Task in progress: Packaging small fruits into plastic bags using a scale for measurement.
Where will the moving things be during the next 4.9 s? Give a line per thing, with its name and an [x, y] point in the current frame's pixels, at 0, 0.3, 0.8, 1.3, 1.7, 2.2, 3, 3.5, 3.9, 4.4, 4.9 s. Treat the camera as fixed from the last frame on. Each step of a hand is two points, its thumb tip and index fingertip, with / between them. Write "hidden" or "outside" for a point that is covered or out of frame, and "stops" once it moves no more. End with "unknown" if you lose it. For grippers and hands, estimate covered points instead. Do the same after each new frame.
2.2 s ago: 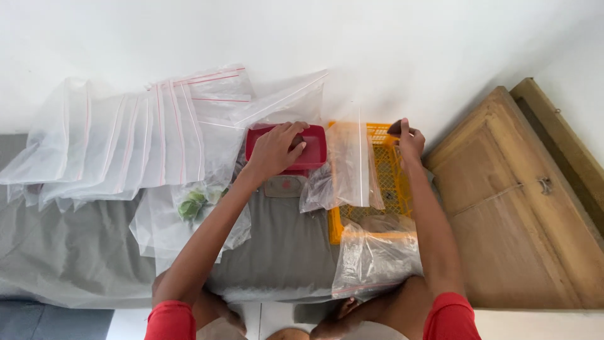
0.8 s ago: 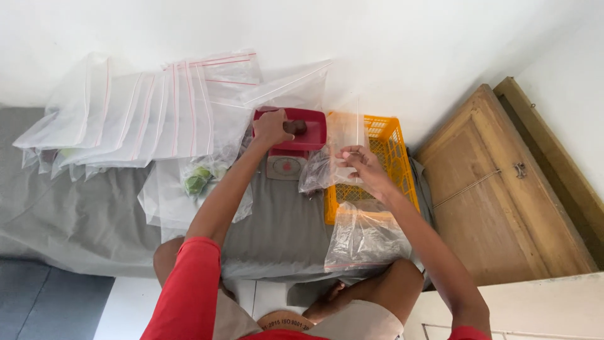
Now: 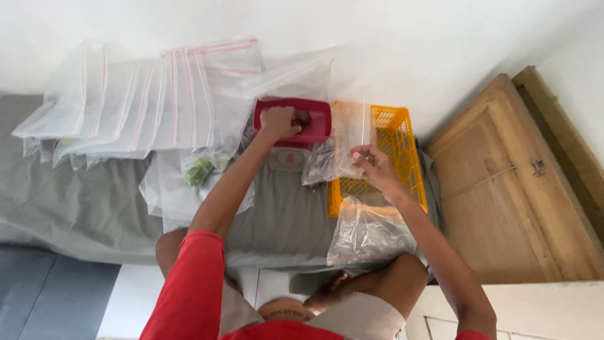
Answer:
clear zip bag: [222, 191] [222, 191] [222, 191] [234, 196] [234, 195] [232, 195] [234, 194] [259, 218] [296, 224] [305, 229] [272, 204]
left hand: [299, 129]/[291, 118] [279, 142]/[280, 132] [220, 194]/[226, 191] [215, 194]/[225, 190] [220, 187]/[229, 180] [221, 184]/[231, 176] [234, 171]/[236, 169] [235, 175]/[240, 166] [235, 179]/[235, 176] [258, 225]/[246, 214] [215, 207]/[216, 199]
right hand: [354, 155]/[353, 151] [321, 172]/[322, 161] [248, 217]/[249, 210] [227, 217]/[233, 223] [228, 212]/[239, 212] [242, 200]/[269, 205] [255, 206]/[248, 221] [300, 248]/[303, 264] [357, 233]/[359, 224] [353, 223]/[357, 214] [345, 217]/[356, 200]

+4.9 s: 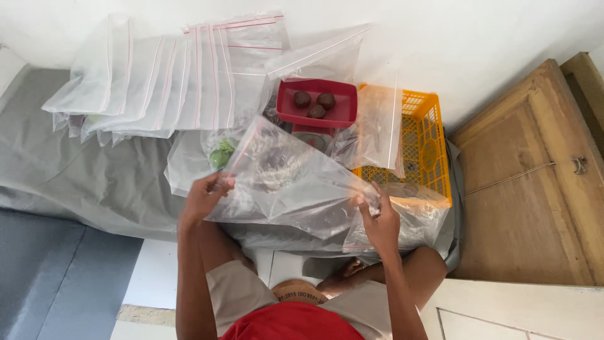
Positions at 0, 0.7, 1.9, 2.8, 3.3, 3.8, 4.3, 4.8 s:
clear zip bag: [288, 184] [306, 175] [287, 170] [294, 189] [298, 198] [296, 210] stops
left hand: [230, 184]/[231, 177] [289, 205]/[288, 209] [223, 182]/[220, 173] [250, 199]/[246, 189] [253, 197]/[261, 195] [247, 198]/[249, 203] [250, 202]/[247, 210] [243, 200]/[245, 201]
right hand: [361, 201]/[373, 184] [318, 214]/[333, 191] [339, 194]/[340, 173] [346, 200]/[346, 194] [345, 204]/[344, 198] [348, 206]/[343, 207] [356, 209]/[352, 211] [355, 212]/[351, 206]

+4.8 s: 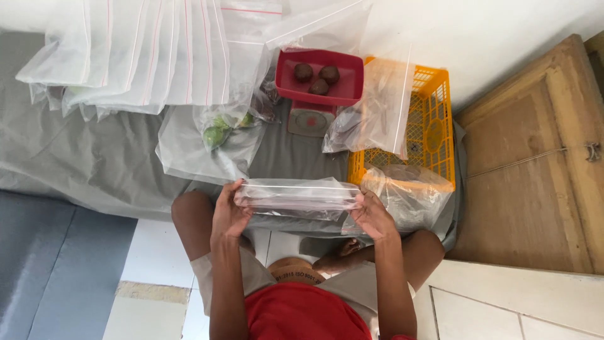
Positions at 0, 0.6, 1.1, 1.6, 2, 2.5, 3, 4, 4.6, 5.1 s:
clear zip bag: [298, 197] [302, 191] [303, 188] [300, 190] [303, 189] [301, 190] [303, 196] [305, 188] [304, 179] [305, 180]
left hand: [242, 184]/[243, 185] [265, 188]/[253, 175] [272, 202]/[261, 182] [256, 194]/[257, 184] [256, 187]/[260, 186] [251, 182]/[254, 186] [249, 179]/[250, 182] [265, 189]/[256, 170] [263, 181]/[254, 168] [274, 182]/[267, 177]
right hand: [357, 197]/[354, 191] [345, 184]/[359, 174] [352, 184]/[360, 179] [353, 185]/[356, 180] [351, 184]/[350, 176] [354, 191]/[351, 189] [360, 189]/[351, 188] [351, 188]/[364, 174] [350, 191]/[357, 181] [346, 188]/[349, 176]

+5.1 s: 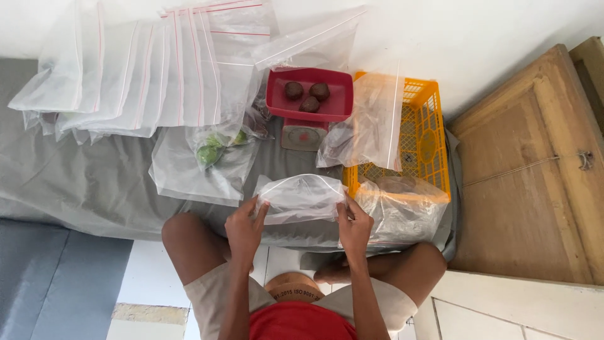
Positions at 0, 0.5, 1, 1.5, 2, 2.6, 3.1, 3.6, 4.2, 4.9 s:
clear zip bag: [300, 199] [305, 216] [298, 215] [300, 221] [301, 215] [295, 209] [299, 204] [303, 203] [302, 220] [293, 222]
left hand: [268, 203]/[261, 198] [262, 207]/[268, 205] [247, 205]/[252, 208] [245, 210]/[246, 212] [264, 224]/[256, 211] [242, 212]/[240, 195] [260, 212]/[252, 197] [266, 209]/[256, 191] [254, 210]/[260, 205] [238, 208]/[241, 215]
right hand: [341, 206]/[344, 193] [351, 208]/[347, 205] [349, 214]/[346, 215] [355, 214]/[352, 215] [339, 222]/[346, 205] [347, 212]/[359, 195] [342, 210]/[351, 198] [348, 210]/[354, 196] [353, 211]/[350, 203] [350, 224]/[341, 221]

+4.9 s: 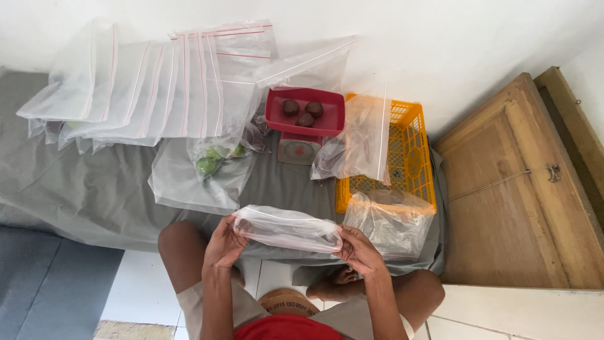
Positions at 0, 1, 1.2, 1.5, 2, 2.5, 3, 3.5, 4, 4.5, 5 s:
clear zip bag: [287, 229] [291, 233] [296, 226] [299, 213] [295, 210] [292, 223] [295, 228] [295, 232] [291, 226] [305, 217] [301, 209]
left hand: [235, 214]/[237, 221] [240, 233]/[242, 223] [263, 228]/[254, 222] [254, 219]/[249, 202] [255, 216]/[248, 205] [257, 220]/[259, 216] [246, 221]/[248, 224] [246, 222]/[247, 221] [259, 224]/[249, 236] [262, 220]/[265, 203] [272, 227]/[261, 192]
right hand: [341, 232]/[333, 230] [332, 251]/[338, 225] [331, 236]/[334, 226] [335, 223]/[341, 220] [332, 226]/[337, 215] [333, 225]/[332, 214] [343, 226]/[339, 227] [352, 228]/[346, 227] [332, 222]/[324, 216] [333, 220]/[348, 198] [346, 222]/[348, 200]

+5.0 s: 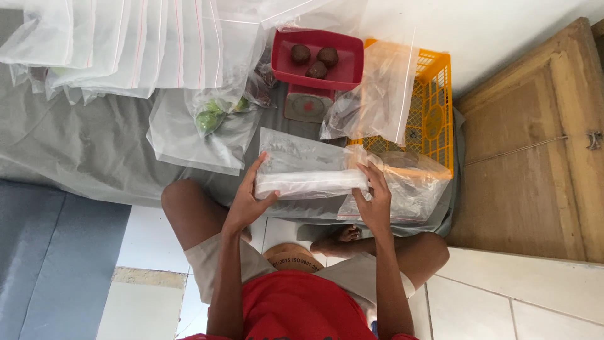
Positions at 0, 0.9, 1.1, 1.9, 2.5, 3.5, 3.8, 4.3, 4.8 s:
clear zip bag: [310, 173] [310, 165] [306, 174] [308, 194] [304, 182] [297, 164] [304, 172] stops
left hand: [279, 191]/[266, 154] [260, 175]/[259, 162] [260, 176]/[266, 173] [255, 179]/[260, 180] [266, 181]/[256, 172] [265, 178]/[272, 162] [275, 185]/[283, 168] [273, 182]/[279, 166] [275, 184]/[275, 165]
right hand: [356, 187]/[360, 163] [360, 180]/[364, 167] [354, 181]/[356, 172] [363, 193]/[358, 191] [340, 188]/[344, 174] [341, 142]/[345, 136] [321, 79]/[324, 67] [298, 64]/[296, 41] [289, 51]/[304, 36]

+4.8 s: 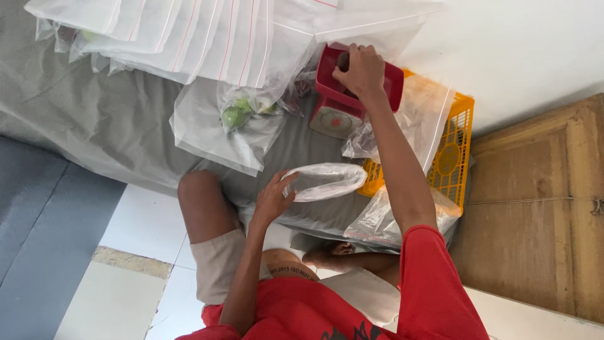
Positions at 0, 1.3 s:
round dark brown fruit: [343, 61] [301, 180]
right hand: [335, 67]/[352, 55] [297, 186]/[308, 182]

